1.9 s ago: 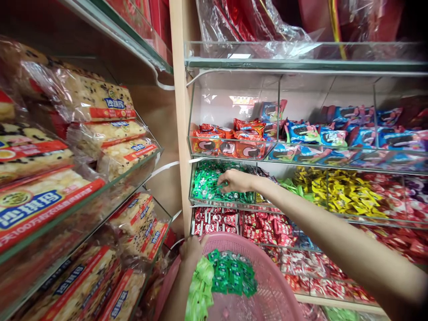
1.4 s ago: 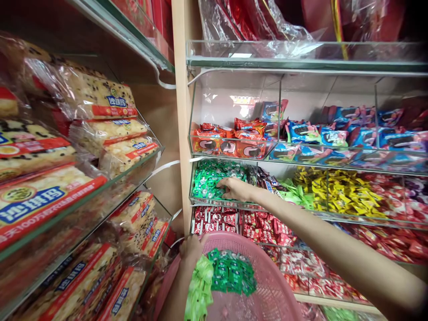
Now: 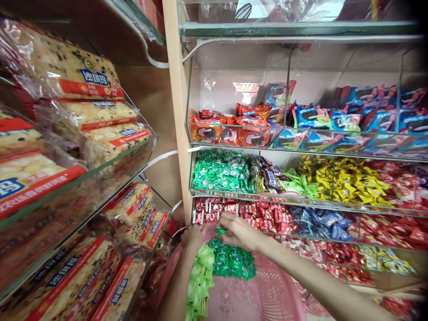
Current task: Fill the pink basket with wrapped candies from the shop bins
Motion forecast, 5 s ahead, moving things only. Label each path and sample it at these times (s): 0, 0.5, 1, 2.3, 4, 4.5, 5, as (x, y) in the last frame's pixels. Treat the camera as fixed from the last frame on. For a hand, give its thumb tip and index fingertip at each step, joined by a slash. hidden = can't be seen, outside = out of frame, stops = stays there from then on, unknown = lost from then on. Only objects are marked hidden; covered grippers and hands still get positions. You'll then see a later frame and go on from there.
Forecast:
pink plastic basket: (229, 288) (230, 289) (230, 289) (229, 291) (229, 291) (228, 285) (228, 277)
green wrapped candy: (220, 231) (219, 248) (219, 250) (217, 257) hidden hidden hidden
right hand: (223, 236)/(219, 232) (225, 252)/(219, 248) (221, 258)/(217, 249) (223, 271)/(219, 265) unknown

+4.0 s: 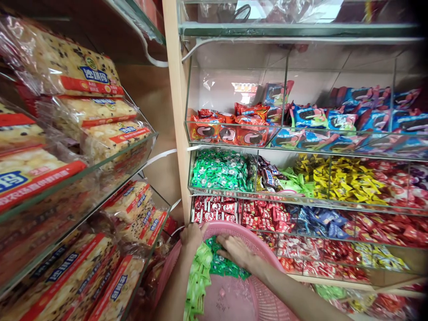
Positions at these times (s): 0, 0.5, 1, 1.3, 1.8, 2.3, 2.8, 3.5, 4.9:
pink plastic basket: (227, 288) (226, 282) (226, 274) (226, 275) (226, 276) (226, 276) (227, 284) (227, 285) (227, 275)
green wrapped candy: hidden hidden hidden hidden hidden (219, 174) (217, 219) (226, 241) hidden

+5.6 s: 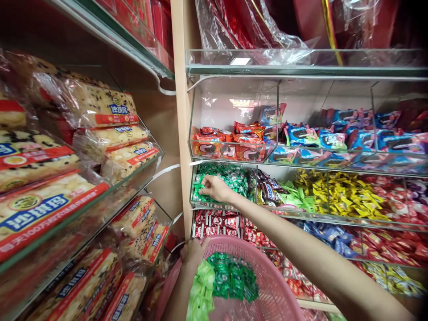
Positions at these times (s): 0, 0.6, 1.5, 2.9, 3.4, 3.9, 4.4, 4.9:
pink plastic basket: (231, 298) (231, 299) (230, 299) (230, 300) (230, 302) (230, 305) (231, 307) (230, 309)
green wrapped candy: hidden hidden hidden (207, 192) (213, 194) (230, 248) (227, 253) (229, 254)
right hand: (200, 193)/(202, 188) (203, 189)/(208, 188) (200, 200)/(202, 197) (201, 199)/(210, 194) (209, 203)/(211, 197) (234, 254)/(230, 251) (236, 254)/(229, 251) (238, 256)/(230, 252)

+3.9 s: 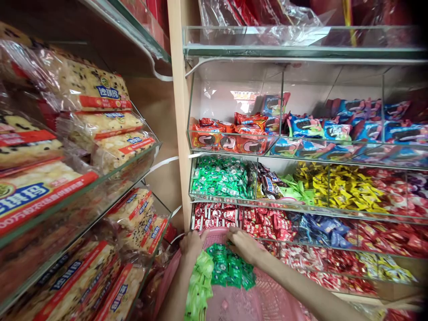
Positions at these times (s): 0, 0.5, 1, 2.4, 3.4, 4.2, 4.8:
pink plastic basket: (228, 292) (228, 294) (228, 296) (228, 294) (227, 280) stops
right hand: (232, 245)/(228, 243) (234, 245)/(227, 243) (236, 247)/(228, 243) (218, 223)/(220, 223) (207, 182)/(204, 172) (207, 179)/(204, 172) (208, 165)/(206, 162)

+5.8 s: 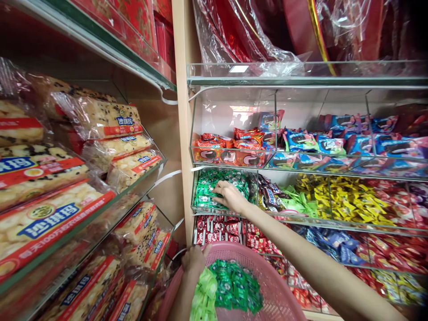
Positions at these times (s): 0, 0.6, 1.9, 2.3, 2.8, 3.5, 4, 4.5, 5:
pink plastic basket: (232, 303) (233, 310) (233, 312) (233, 315) (234, 317) stops
green wrapped candy: (215, 194) (220, 191) (227, 259) (230, 261) (234, 261) (241, 268) (242, 271) (242, 270) hidden
right hand: (213, 199)/(212, 195) (216, 195)/(215, 190) (232, 257)/(229, 259) (235, 263)/(230, 258) (244, 260)/(236, 259) (250, 268)/(248, 267) (249, 268)/(247, 266) (251, 268)/(246, 268) (234, 261)/(232, 263)

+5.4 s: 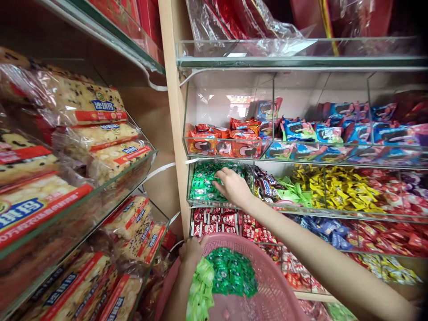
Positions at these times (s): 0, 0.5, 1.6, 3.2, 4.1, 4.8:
pink plastic basket: (229, 296) (228, 292) (229, 291) (229, 303) (230, 307) (229, 306)
green wrapped candy: hidden hidden (214, 178) (227, 253) hidden (236, 257)
right hand: (214, 182)/(216, 179) (214, 186)/(214, 178) (216, 182)/(209, 173) (237, 257)/(232, 261) unknown

